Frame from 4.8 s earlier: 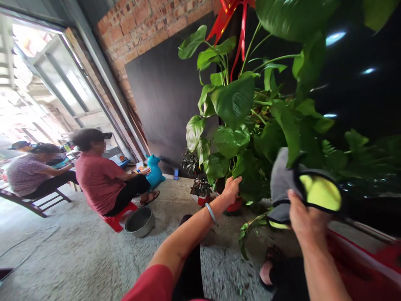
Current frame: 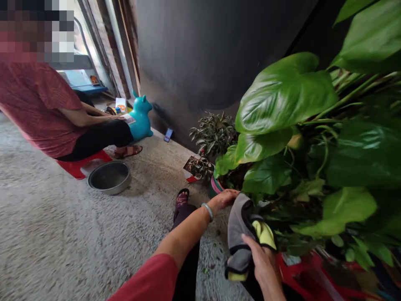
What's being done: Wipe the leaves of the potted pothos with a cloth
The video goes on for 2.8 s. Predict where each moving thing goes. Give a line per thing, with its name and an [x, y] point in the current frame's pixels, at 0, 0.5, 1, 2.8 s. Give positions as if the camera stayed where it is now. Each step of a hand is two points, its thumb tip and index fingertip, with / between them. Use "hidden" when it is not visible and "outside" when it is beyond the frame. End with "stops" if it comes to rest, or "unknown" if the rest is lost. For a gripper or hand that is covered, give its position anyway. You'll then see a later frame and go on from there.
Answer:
grey and yellow cleaning cloth: [248, 235] [261, 209] [256, 191] [250, 195]
right hand: [246, 228]/[252, 224] [252, 212]/[259, 210] [253, 193]/[258, 187] [246, 192]/[249, 188]

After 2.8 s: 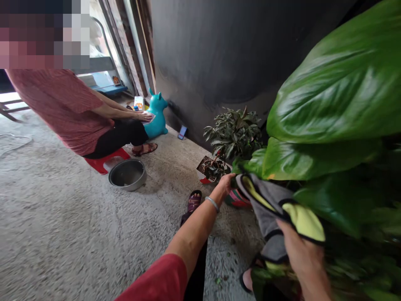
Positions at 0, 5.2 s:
grey and yellow cleaning cloth: [281, 216] [319, 291]
left hand: [237, 174]/[237, 175] [279, 196]/[275, 198]
right hand: [275, 212]/[279, 205] [329, 280]/[327, 270]

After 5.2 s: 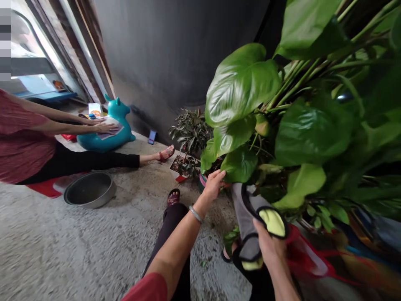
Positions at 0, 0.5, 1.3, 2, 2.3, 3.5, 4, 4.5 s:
grey and yellow cleaning cloth: [257, 223] [313, 265] [312, 206] [313, 211] [313, 214] [286, 245] [336, 241] hidden
left hand: [227, 169]/[227, 172] [261, 195]/[262, 198] [260, 197]/[257, 203] [249, 194]/[247, 202] [266, 200]/[259, 207] [234, 174]/[228, 174] [238, 179]/[234, 180] [331, 262]/[308, 243]
right hand: [259, 213]/[261, 209] [318, 272]/[320, 265] [320, 218]/[313, 204] unknown

